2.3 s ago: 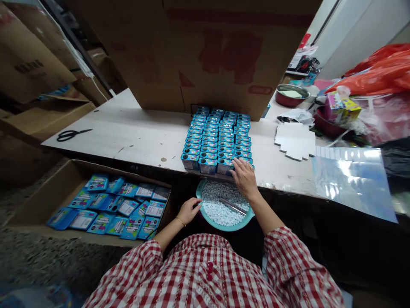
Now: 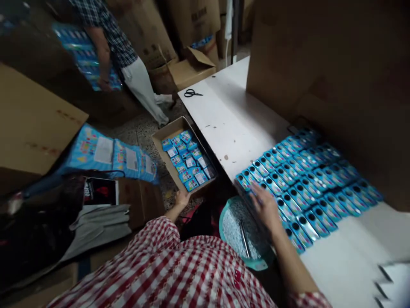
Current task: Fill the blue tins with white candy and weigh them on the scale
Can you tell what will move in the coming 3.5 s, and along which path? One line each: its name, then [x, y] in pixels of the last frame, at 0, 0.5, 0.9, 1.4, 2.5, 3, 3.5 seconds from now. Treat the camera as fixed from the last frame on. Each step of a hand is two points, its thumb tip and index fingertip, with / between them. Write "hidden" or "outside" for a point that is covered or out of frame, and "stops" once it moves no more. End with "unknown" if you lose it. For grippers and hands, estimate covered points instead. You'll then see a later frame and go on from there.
right hand: [254, 194]/[251, 185] [217, 162]/[222, 153] [221, 158]/[226, 149] [219, 158]/[225, 149] [282, 263]/[284, 264] [262, 253]/[278, 253] [276, 268]/[274, 269]

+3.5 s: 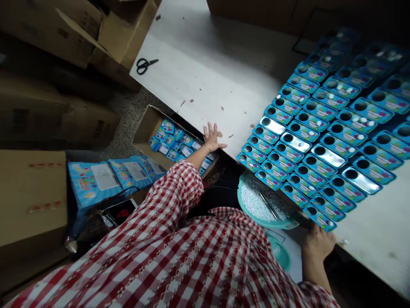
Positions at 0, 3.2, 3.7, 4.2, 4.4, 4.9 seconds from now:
pink plastic stool: [226, 193] [226, 193] [226, 193] [218, 210] [219, 215] [228, 202]
left hand: [227, 148]/[215, 125] [159, 116]/[158, 114] [194, 142]/[202, 137] [206, 149]/[216, 136] stops
right hand: [310, 228]/[308, 227] [222, 188]/[224, 185] [222, 210]/[226, 205] [207, 208]/[210, 203] [208, 204]/[211, 199] [230, 208]/[231, 204]

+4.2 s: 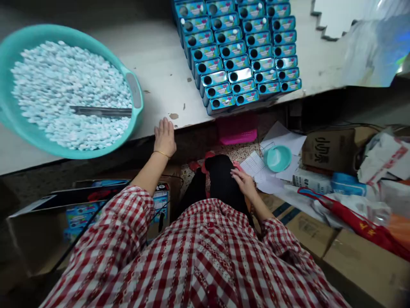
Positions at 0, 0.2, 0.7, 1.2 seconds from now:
pink plastic stool: [237, 169] [241, 171] [233, 159] [249, 157]
right hand: [232, 175]/[229, 170] [230, 172]/[226, 168] [241, 158]/[237, 155] [217, 139]/[215, 137]

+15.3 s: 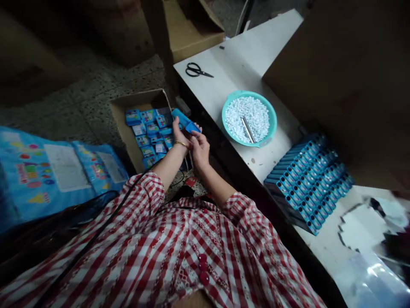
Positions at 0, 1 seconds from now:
blue candy tin: [186, 123] [247, 123]

